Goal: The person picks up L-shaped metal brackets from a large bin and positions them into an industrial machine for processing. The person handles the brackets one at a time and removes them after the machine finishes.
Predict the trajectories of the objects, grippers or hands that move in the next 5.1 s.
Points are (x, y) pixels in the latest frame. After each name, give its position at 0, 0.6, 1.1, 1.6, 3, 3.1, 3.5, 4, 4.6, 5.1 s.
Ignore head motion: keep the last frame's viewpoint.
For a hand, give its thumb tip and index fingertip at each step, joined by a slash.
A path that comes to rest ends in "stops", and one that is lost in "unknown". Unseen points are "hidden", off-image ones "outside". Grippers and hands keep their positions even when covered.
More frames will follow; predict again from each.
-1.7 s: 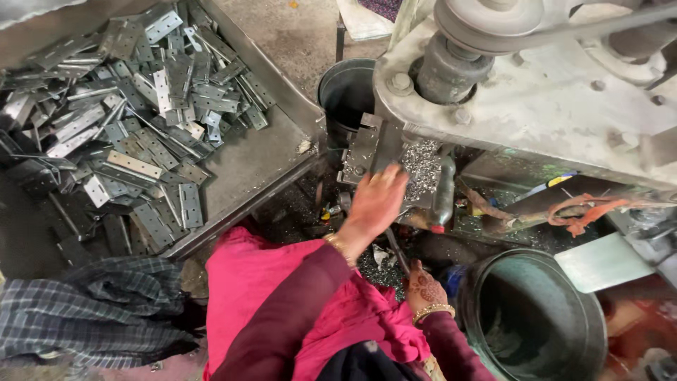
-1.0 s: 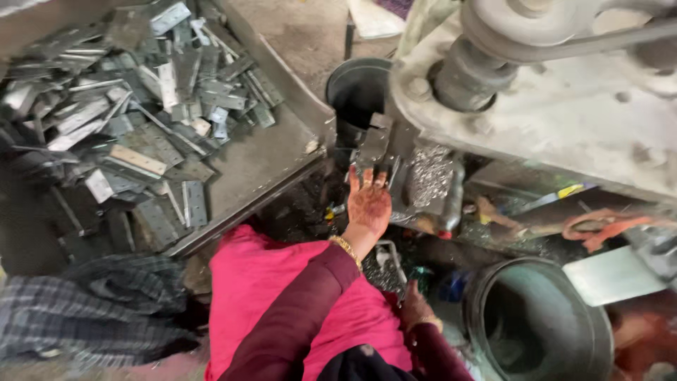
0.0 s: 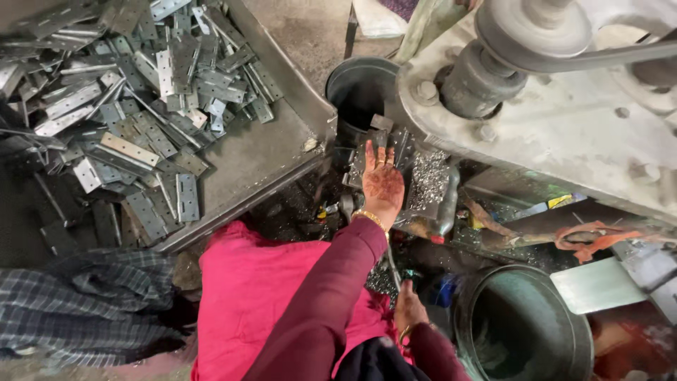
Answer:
bent metal lever handle: (392, 265) (403, 251) (390, 244) (386, 236) (400, 250) (400, 250) (403, 249) (395, 254) (395, 253) (403, 250)
perforated metal bracket: (186, 197) (186, 197) (186, 197) (209, 162) (400, 160) (397, 159) (400, 153) (403, 151) (405, 144) (403, 186)
left hand: (396, 175)/(391, 169) (402, 171)/(397, 161) (270, 168)/(262, 154) (218, 178)/(210, 167) (393, 190)/(388, 179) (389, 190)/(385, 180) (390, 190)/(388, 184) (397, 178)/(393, 167) (401, 175)/(399, 163) (396, 208)/(403, 197)
right hand: (406, 294)/(413, 279) (415, 278)/(418, 278) (408, 288)/(410, 287) (403, 274)/(411, 268) (409, 281)/(418, 269) (407, 280)/(417, 261) (411, 284)/(422, 272) (405, 283)/(412, 277) (407, 283)/(416, 270) (416, 278)/(419, 265)

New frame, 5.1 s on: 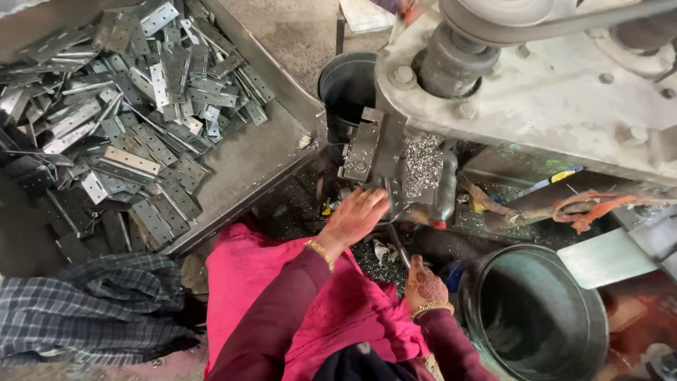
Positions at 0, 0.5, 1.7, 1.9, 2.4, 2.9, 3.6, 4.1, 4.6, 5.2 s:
perforated metal bracket: (385, 182) (384, 178) (383, 152) (386, 149) (390, 146) hidden hidden hidden hidden hidden
perforated metal bracket: hidden hidden (173, 199) (173, 199) (173, 199) (173, 199) (190, 190) (321, 195) (379, 177) (385, 161)
left hand: (385, 204)/(391, 193) (380, 200)/(376, 195) (383, 182)/(380, 181) (385, 179)/(384, 165) (391, 168)/(387, 158) (255, 172)/(251, 168) (206, 196)/(207, 187) (328, 201)/(323, 182) (372, 181)/(366, 168) (384, 189)/(382, 179)
right hand: (413, 273)/(416, 260) (419, 267)/(422, 256) (410, 282)/(418, 268) (404, 280)/(411, 269) (414, 275)/(421, 263) (415, 288)/(420, 273) (408, 289)/(417, 281) (346, 236)/(351, 201) (408, 227)/(421, 213) (411, 288)/(414, 276)

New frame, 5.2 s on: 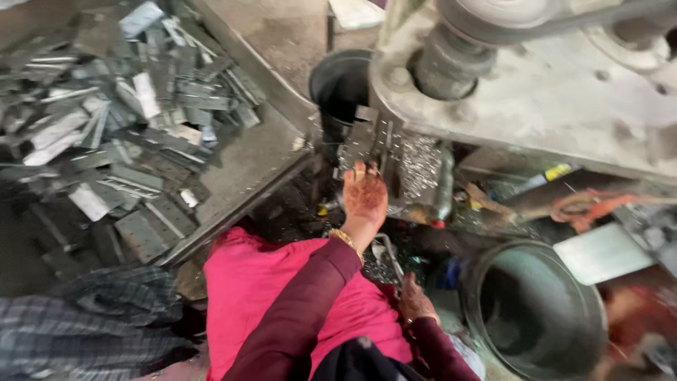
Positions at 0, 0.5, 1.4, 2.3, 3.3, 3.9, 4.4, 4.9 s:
bent metal lever handle: (390, 252) (393, 249) (385, 254) (396, 238) (392, 246) (388, 249) (380, 236) (383, 235)
perforated metal bracket: (378, 159) (374, 155) (375, 143) (373, 175) (374, 152) (375, 150) hidden hidden
left hand: (377, 186)/(375, 177) (375, 178)/(372, 175) (381, 174)/(378, 160) (373, 204)/(370, 191) (374, 180)/(371, 178) (375, 177)/(369, 170) (260, 191)/(252, 177) (152, 191)/(140, 188)
right hand: (407, 283)/(410, 272) (408, 285)/(415, 273) (401, 288)/(406, 271) (411, 271)/(416, 249) (405, 277)/(413, 264) stops

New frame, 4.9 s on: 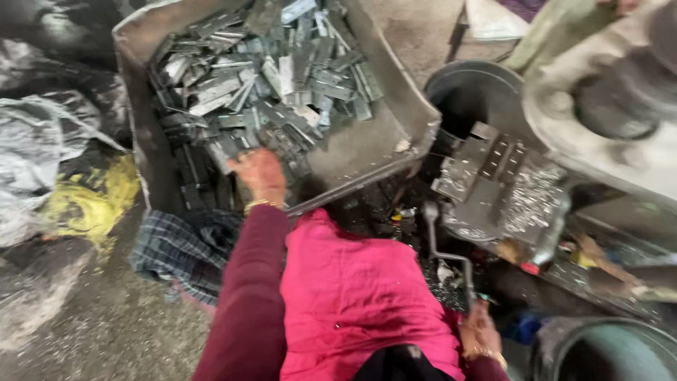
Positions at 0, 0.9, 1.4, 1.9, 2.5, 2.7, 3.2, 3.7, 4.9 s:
bent metal lever handle: (458, 259) (505, 273) (472, 274) (473, 274) (475, 278) (461, 283) (479, 274) (482, 274) (460, 282)
perforated metal bracket: (250, 148) (494, 204) (480, 186) (488, 178) (489, 172) (490, 169) (495, 183) (484, 194) (481, 172)
left hand: (266, 159)/(258, 154) (492, 236)/(495, 221) (463, 209)/(469, 202) (480, 208)/(478, 199) (484, 201)/(484, 190) (487, 197)/(488, 181) (488, 222)/(498, 212) (475, 218)/(474, 209) (472, 199)/(467, 191)
right hand: (464, 315)/(481, 301) (509, 293)/(521, 289) (485, 319)/(495, 308) (483, 317)/(493, 305) (480, 326)/(493, 310) (471, 320)/(482, 306) (488, 312)/(496, 296) (489, 317)/(502, 300) (482, 313)/(488, 309)

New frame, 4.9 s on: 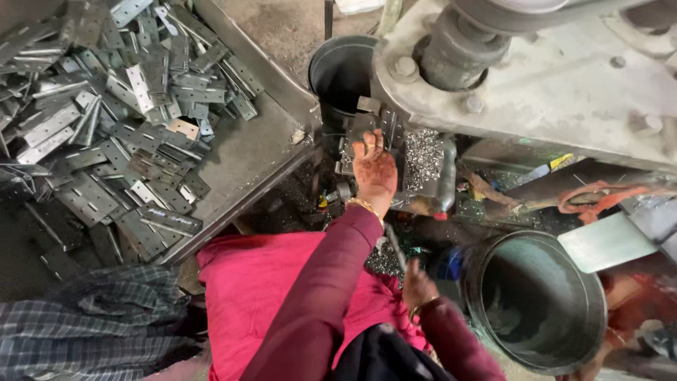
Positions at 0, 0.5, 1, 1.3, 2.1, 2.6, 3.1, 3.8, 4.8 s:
bent metal lever handle: (394, 243) (405, 234) (438, 234) (438, 234) (400, 236) (402, 236) (400, 244) (409, 232) (404, 235)
perforated metal bracket: hidden (185, 188) (239, 198) (348, 177) (385, 149) (389, 137) (396, 129) (398, 158) (391, 132)
left hand: (384, 164)/(379, 157) (197, 204)/(192, 194) (240, 209)/(232, 183) (345, 190)/(346, 173) (391, 167)/(388, 155) (392, 161)/(386, 154) (398, 154)/(397, 140) (397, 178)/(395, 170) (387, 159)/(383, 153)
right hand: (418, 265)/(424, 259) (433, 287)/(436, 274) (315, 220)/(322, 192) (374, 208)/(381, 180) (417, 275)/(425, 263) (418, 273)/(422, 266) (414, 276)/(420, 263) (425, 260)/(428, 249) (422, 270)/(425, 260)

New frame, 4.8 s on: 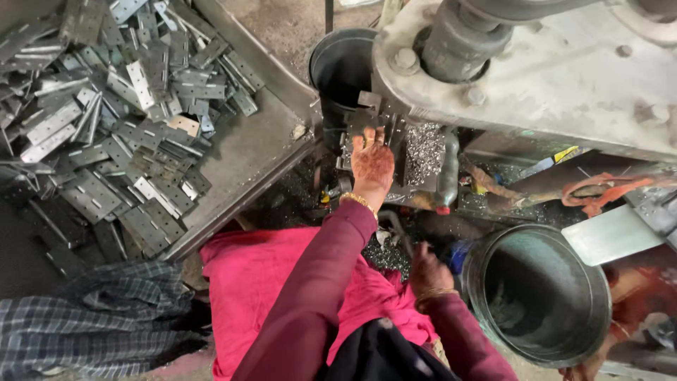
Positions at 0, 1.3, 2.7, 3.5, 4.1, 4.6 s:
bent metal lever handle: (401, 235) (439, 235) hidden (406, 219) (397, 239) (392, 241)
perforated metal bracket: hidden hidden (380, 175) (383, 161) (380, 157) (383, 145)
left hand: (381, 160)/(377, 154) (237, 123)/(235, 118) (381, 168)/(386, 162) (384, 171)/(376, 161) (376, 181)/(374, 177) (385, 165)/(386, 164)
right hand: (420, 270)/(423, 260) (385, 242)/(390, 224) (397, 188)/(388, 179) (413, 231)/(425, 224) (407, 272)/(417, 257) (410, 270)/(416, 259)

